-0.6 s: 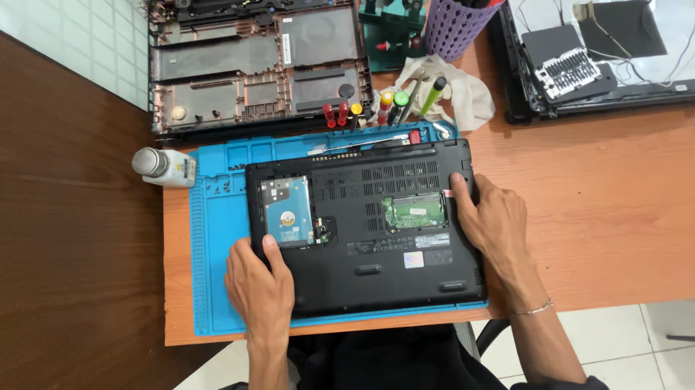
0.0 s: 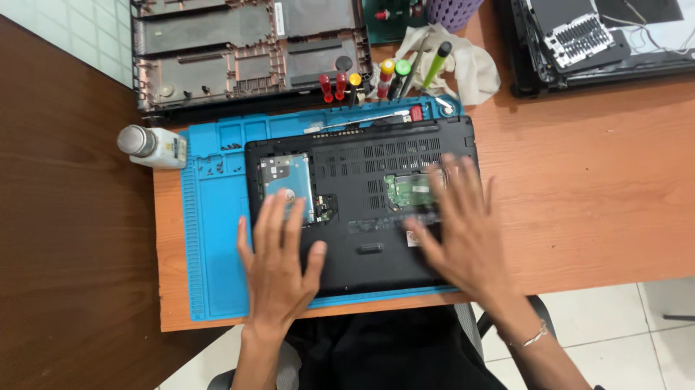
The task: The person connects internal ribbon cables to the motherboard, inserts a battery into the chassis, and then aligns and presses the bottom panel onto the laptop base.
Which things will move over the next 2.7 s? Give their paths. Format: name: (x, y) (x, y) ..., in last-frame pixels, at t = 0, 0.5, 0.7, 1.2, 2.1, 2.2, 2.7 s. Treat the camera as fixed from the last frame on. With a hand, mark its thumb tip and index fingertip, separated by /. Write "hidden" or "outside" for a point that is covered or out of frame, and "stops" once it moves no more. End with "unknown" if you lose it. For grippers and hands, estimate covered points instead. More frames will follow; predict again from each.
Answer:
left hand: (321, 242)/(296, 200) (342, 250)/(332, 204) (390, 268)/(381, 216) (404, 268)/(398, 215) (439, 283)/(446, 232) (451, 289)/(467, 240) (462, 290)/(477, 239)
right hand: (408, 222)/(436, 165) (401, 246)/(424, 187) (434, 236)/(472, 187) (443, 238)/(479, 191) (477, 240)/(499, 199) (487, 264)/(502, 239) (488, 272)/(495, 249)

